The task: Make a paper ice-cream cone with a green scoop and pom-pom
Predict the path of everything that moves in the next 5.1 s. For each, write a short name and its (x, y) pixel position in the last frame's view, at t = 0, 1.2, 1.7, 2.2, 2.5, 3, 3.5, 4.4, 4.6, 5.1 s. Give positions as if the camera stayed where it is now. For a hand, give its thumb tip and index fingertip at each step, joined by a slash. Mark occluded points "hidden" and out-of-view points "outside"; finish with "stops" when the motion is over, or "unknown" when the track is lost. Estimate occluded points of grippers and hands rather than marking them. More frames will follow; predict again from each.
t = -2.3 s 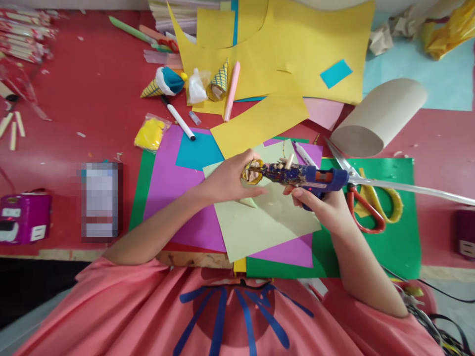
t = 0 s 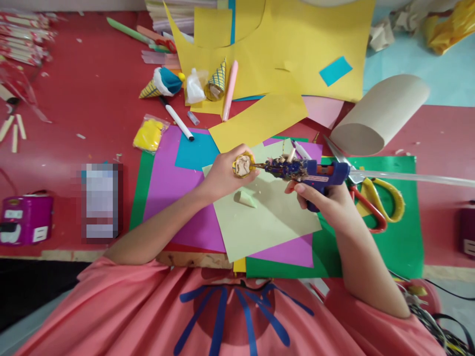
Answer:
blue hot glue gun: (310, 174) (323, 172) (323, 172) (330, 165) (324, 160) (314, 155) (309, 159) stops
crumpled beige paper wad: (242, 165) (246, 160) (249, 163) (244, 165) (242, 163) (246, 161) (255, 168) (274, 197) (288, 196) (269, 203)
left hand: (259, 171)/(249, 165) (257, 179)/(252, 158) (252, 175)/(254, 160) (242, 163)/(249, 162) (241, 163)/(246, 161) (241, 159)/(247, 154) (256, 167)/(255, 163) (263, 193)/(259, 160) (263, 199)/(261, 162) (261, 191)/(260, 159)
right hand: (293, 183)/(292, 192) (305, 182)/(298, 191) (305, 182)/(297, 189) (313, 172)/(303, 182) (312, 168)/(300, 172) (302, 170)/(308, 169) (279, 187)/(278, 175) (288, 193)/(284, 191) (291, 198)/(289, 191) (288, 207)/(280, 201)

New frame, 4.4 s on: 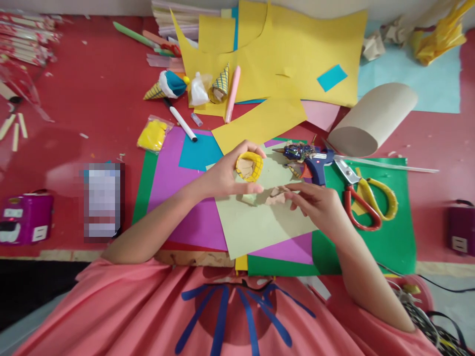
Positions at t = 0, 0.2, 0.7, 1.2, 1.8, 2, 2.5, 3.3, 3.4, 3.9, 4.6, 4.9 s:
blue hot glue gun: (310, 158) (310, 158) (310, 158) (310, 158) (339, 161) (316, 182) (302, 183) (358, 182) (400, 180) (384, 185) stops
crumpled beige paper wad: (278, 195) (290, 193) (272, 200) (280, 175) (280, 175) (280, 175) (280, 175) (280, 175) (280, 175) (280, 175) (283, 163) (258, 166)
left hand: (265, 192)/(261, 160) (266, 198)/(263, 162) (263, 190)/(262, 159) (261, 180)/(257, 159) (255, 175)/(253, 158) (256, 178)/(256, 160) (254, 180)/(257, 162) (249, 169)/(249, 153) (249, 168)/(249, 153) (251, 169)/(250, 153) (251, 170)/(251, 154) (251, 174)/(253, 157)
right hand: (289, 193)/(285, 190) (292, 197)/(289, 191) (289, 206)/(281, 201) (324, 177)/(328, 188) (323, 192)/(321, 172) (317, 194)/(306, 194) (286, 193)/(300, 180) (344, 189)/(348, 184) (398, 186)/(386, 182) (397, 191)/(401, 213) (289, 165)/(288, 161) (268, 164)/(271, 158)

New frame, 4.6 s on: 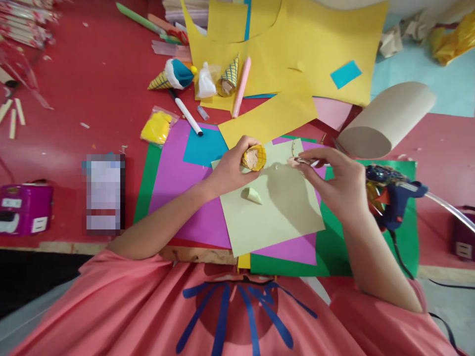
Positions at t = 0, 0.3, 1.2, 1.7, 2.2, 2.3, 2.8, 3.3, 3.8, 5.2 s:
yellow crosshatched paper cone: (254, 158) (255, 162) (252, 171) (250, 162) (253, 166) (253, 167) (251, 169) (253, 171) (248, 161) (264, 160)
crumpled beige paper wad: (295, 162) (272, 165) (257, 167) (255, 158) (258, 164) (258, 165) (254, 168) (257, 169) (252, 160) (269, 156)
left hand: (258, 168)/(259, 151) (257, 172)/(261, 155) (257, 176)/(260, 164) (259, 172)/(258, 157) (257, 175)/(261, 162) (258, 177)/(261, 164) (258, 180)/(261, 167) (256, 178)/(260, 167) (261, 174)/(258, 158) (269, 157)/(272, 151)
right hand: (299, 165)/(298, 160) (278, 163)/(283, 157) (264, 157)/(260, 167) (267, 163)/(256, 160) (265, 159)/(262, 170) (265, 161)/(262, 171) (259, 170)/(255, 173) (258, 164)/(259, 170) (264, 177)/(244, 171) (267, 156)/(281, 169)

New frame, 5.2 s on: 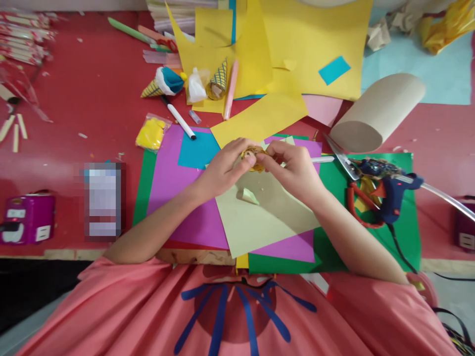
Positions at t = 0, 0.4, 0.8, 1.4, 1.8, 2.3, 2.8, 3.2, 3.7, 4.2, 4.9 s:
yellow crosshatched paper cone: (255, 159) (251, 155) (254, 160) (259, 154) (251, 159) (248, 163) (250, 167) (250, 169) (252, 171) (240, 161) (249, 174)
left hand: (258, 156)/(262, 150) (249, 146)/(257, 143) (250, 153)/(259, 149) (257, 169)/(267, 138) (245, 170)/(255, 158) (245, 173)/(249, 169) (246, 177)/(251, 171) (249, 178)/(252, 173) (248, 180)/(254, 172) (250, 170)/(240, 164) (257, 180)/(257, 172)
right hand: (257, 155)/(272, 167) (254, 155)/(266, 158) (255, 155)/(259, 158) (259, 142)/(274, 150) (252, 155)/(266, 163) (251, 171)/(255, 171) (253, 174)/(253, 175) (256, 176)/(255, 177) (252, 171)/(256, 174) (246, 182)/(238, 167) (255, 167)/(246, 172)

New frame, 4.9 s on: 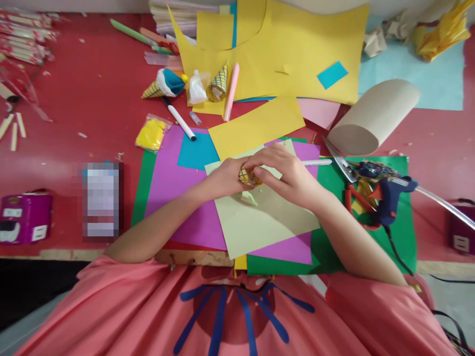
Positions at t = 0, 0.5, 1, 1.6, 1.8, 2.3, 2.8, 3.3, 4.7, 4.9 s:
yellow crosshatched paper cone: (248, 175) (241, 160) (242, 155) (243, 156) (246, 157) (258, 175) (260, 172) (242, 151) (246, 165) (246, 167)
crumpled beige paper wad: hidden (239, 158) (242, 154) (243, 155) (246, 156) (262, 174) (266, 171) (242, 150) hidden hidden
light green folded paper scoop: (249, 198) (249, 198) (249, 198) (249, 198) (249, 198) (249, 198) (249, 198) (244, 199) (266, 173) (270, 179)
left hand: (256, 182)/(256, 174) (257, 166)/(239, 158) (248, 165)/(242, 150) (247, 165)/(244, 150) (246, 166)/(245, 151) (257, 185)/(258, 166) (260, 184)/(264, 165) (250, 164)/(243, 142) (258, 174)/(263, 159) (269, 181)/(268, 176)
right hand: (255, 169)/(245, 174) (268, 163)/(286, 183) (267, 186)/(268, 193) (264, 188)/(268, 197) (265, 188)/(270, 196) (268, 189)/(264, 190) (269, 184)/(275, 181) (252, 200)/(254, 201) (277, 181)/(277, 178) (275, 182)/(278, 176)

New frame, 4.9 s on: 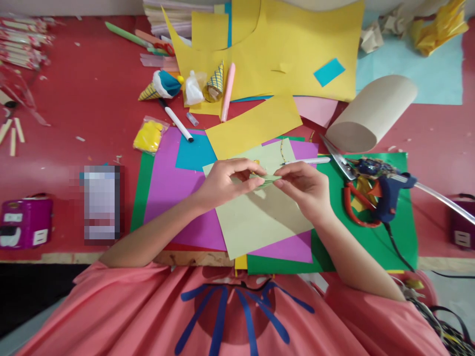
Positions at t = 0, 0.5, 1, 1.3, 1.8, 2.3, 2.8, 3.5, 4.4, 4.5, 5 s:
light green folded paper scoop: (267, 179) (270, 183) (275, 204) (280, 210) (266, 183) (265, 185) (263, 192) (263, 190) (270, 190) (269, 190) (264, 169)
left hand: (266, 181)/(266, 176) (268, 180)/(260, 185) (268, 207)/(260, 206) (267, 211)/(256, 210) (266, 193)/(253, 194) (267, 197)/(252, 197) (267, 194)/(249, 197) (265, 192)/(248, 192) (268, 181)/(254, 185) (268, 180)/(254, 184) (253, 167)/(247, 173)
right hand: (273, 182)/(276, 176) (277, 171)/(273, 173) (276, 187)/(272, 193) (276, 191)/(272, 201) (273, 178)/(269, 178) (267, 187)/(266, 184) (270, 185)/(267, 183) (266, 190)/(265, 184) (275, 187)/(273, 186) (275, 187)/(273, 184) (274, 178)/(275, 161)

